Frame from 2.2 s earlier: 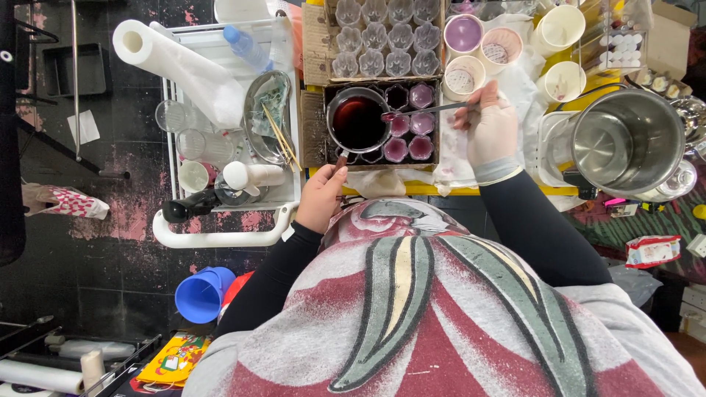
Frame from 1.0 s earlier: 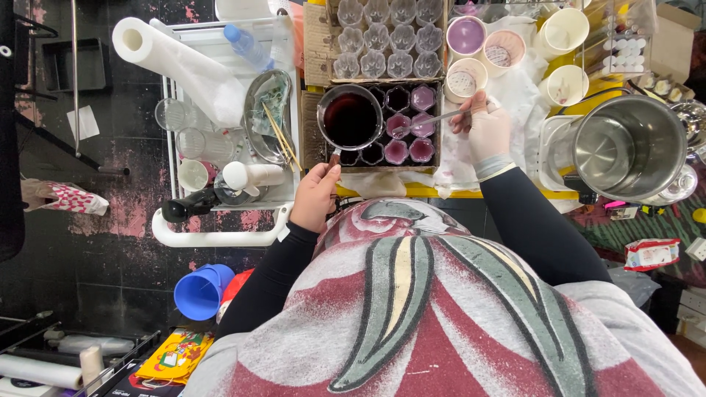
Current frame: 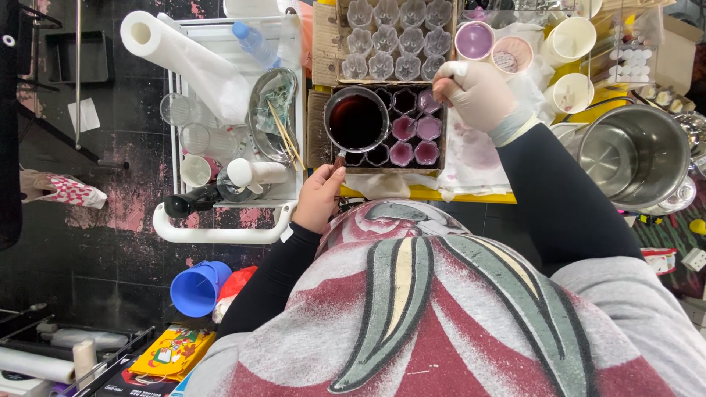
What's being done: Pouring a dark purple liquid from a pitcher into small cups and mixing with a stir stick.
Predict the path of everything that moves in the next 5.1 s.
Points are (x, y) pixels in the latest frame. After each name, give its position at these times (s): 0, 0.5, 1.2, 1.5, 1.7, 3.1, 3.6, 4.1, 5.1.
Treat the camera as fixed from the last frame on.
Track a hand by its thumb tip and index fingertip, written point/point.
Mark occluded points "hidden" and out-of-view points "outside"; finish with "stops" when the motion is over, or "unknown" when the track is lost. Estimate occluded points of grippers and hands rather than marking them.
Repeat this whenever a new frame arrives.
long metal stirring spoon: (428, 108) (423, 101) (419, 102) (424, 101) (448, 93) (435, 127) (440, 141) (442, 138) (419, 156)
right hand: (433, 84)/(435, 92) (432, 79)/(432, 82) (427, 79)/(427, 82) (430, 84)/(435, 89) (504, 72)/(483, 85) (496, 126)/(477, 135) (492, 141)/(473, 149) (493, 135)/(472, 144) (419, 184)/(422, 174)

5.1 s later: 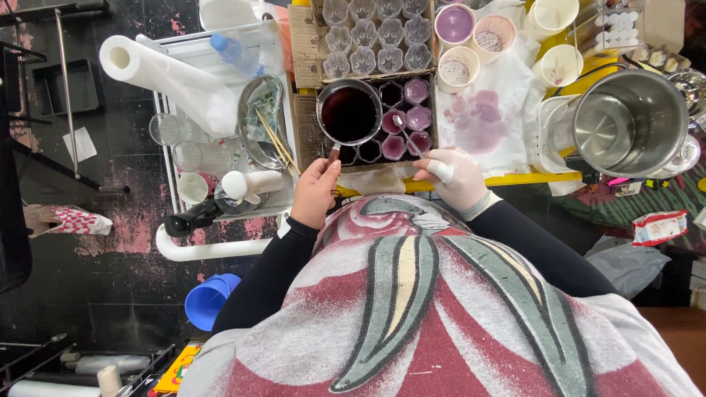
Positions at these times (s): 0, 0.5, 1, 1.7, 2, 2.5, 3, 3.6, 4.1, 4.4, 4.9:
small metal pitcher with brown handle: (350, 114) (351, 113) (351, 114) (349, 115) (351, 112) (360, 100) (389, 90) (386, 95) (359, 85) (354, 89) (354, 93)
long metal stirring spoon: (413, 147) (409, 145) (408, 144) (417, 134) (419, 126) (463, 99) (430, 96) (424, 104) (445, 111) (436, 118) (432, 114)
left hand: (336, 164)/(336, 174) (337, 164)/(338, 174) (336, 165)/(338, 175) (335, 166)/(337, 176) (337, 163)/(339, 174) (345, 151)/(347, 162) (372, 143)/(374, 148) (369, 148)/(371, 154) (345, 139)/(347, 151) (340, 142)/(342, 152) (340, 145)/(341, 156)
right hand: (416, 175)/(417, 164) (408, 182)/(414, 171) (404, 181)/(413, 173) (428, 144)/(433, 148) (454, 121)/(444, 132) (530, 101)/(508, 109) (461, 96)/(451, 104) (484, 88)/(466, 100) (508, 101)/(488, 112) (484, 103)/(468, 118) (476, 99)/(462, 112)

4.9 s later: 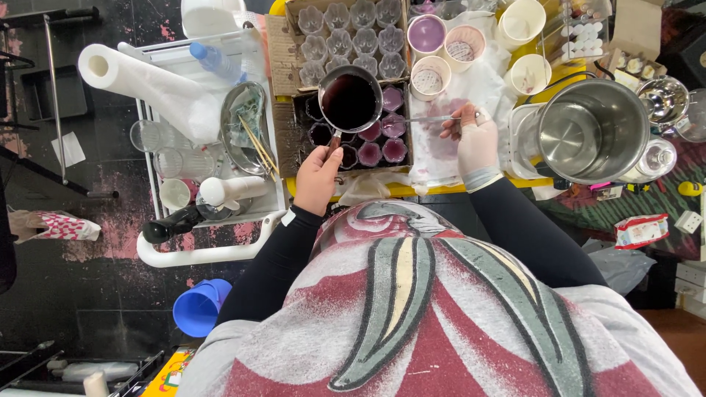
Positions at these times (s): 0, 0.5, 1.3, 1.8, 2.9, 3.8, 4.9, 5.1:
small metal pitcher with brown handle: (351, 99) (352, 101) (357, 104) (365, 106) (355, 104) (350, 105) (357, 108) (358, 110)
long metal stirring spoon: (428, 119) (427, 122) (429, 121) (425, 102) (434, 112) stops
right hand: (470, 104)/(456, 117) (468, 101)/(455, 116) (472, 98)/(461, 114) (482, 100)/(465, 111) (497, 103)/(478, 114) (480, 111)/(465, 123) (471, 109)/(460, 122) (471, 97)/(462, 113)

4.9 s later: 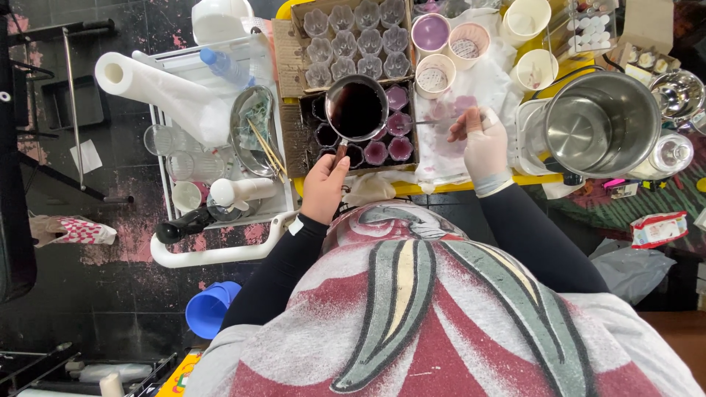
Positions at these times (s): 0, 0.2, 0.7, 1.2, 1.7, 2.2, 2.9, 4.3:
small metal pitcher with brown handle: (357, 108) (358, 110) (354, 115) (351, 115) (353, 114) (354, 114) (390, 108) (373, 94)
long metal stirring spoon: (432, 121) (435, 117) (444, 102) (441, 86) (432, 68) (432, 66) (434, 124) (463, 129)
left hand: (345, 160)/(347, 170) (345, 162)/(347, 171) (343, 169)/(346, 177) (343, 169)/(346, 176) (345, 168)/(348, 176) (346, 168)/(349, 175) (373, 161)/(372, 171) (357, 146)/(358, 159)
right hand: (471, 108)/(460, 121) (472, 96)/(463, 112) (475, 64)/(469, 82) (452, 51)/(451, 68) (423, 43)/(431, 56) (426, 30)/(431, 44) (466, 128)/(463, 132) (520, 133)/(500, 143)

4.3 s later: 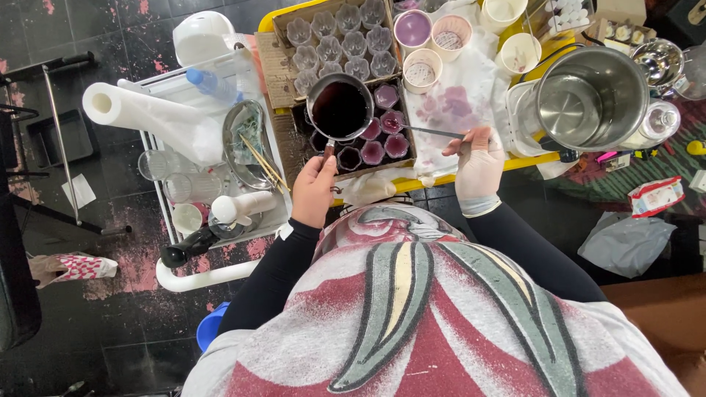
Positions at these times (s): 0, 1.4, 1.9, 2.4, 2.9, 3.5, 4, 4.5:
small metal pitcher with brown handle: (340, 107) (341, 110) (341, 113) (341, 111) (341, 113) (345, 113) (357, 113) (373, 115)
long metal stirring spoon: (432, 131) (421, 138) (403, 145) (404, 148) (407, 148) (427, 132) (454, 113) (408, 115)
left hand: (330, 159)/(334, 171) (330, 162)/(332, 174) (329, 164)/(332, 176) (331, 164)/(333, 175) (332, 165)/(335, 176) (335, 165)/(339, 176) (348, 164)/(353, 173) (361, 168)/(365, 174)
right hand: (487, 129)/(470, 140) (450, 145)/(443, 143) (403, 185)/(408, 175) (397, 184)/(407, 175) (400, 168)/(408, 166) (462, 132)/(453, 138) (516, 114)/(495, 117) (436, 119)/(435, 123)

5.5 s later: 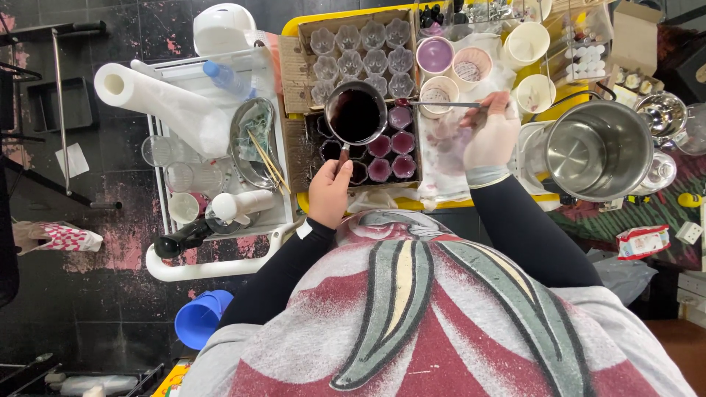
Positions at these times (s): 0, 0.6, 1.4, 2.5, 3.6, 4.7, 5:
small metal pitcher with brown handle: (356, 114) (350, 113) (347, 113) (350, 116) (366, 124) (346, 119) (347, 119)
long metal stirring spoon: (441, 104) (432, 111) (428, 114) (426, 128) (405, 135) (430, 116) (430, 117)
left hand: (348, 164)/(350, 175) (343, 165)/(349, 172) (340, 165)/(344, 176) (341, 169)/(345, 177) (355, 176)/(356, 183) (340, 170)/(344, 180) (340, 171)/(343, 182)
right hand: (509, 92)/(488, 104) (477, 99)/(462, 109) (473, 103)/(459, 114) (455, 130)/(449, 133) (442, 118)/(430, 128) (476, 102)/(460, 114) (479, 102)/(461, 114)

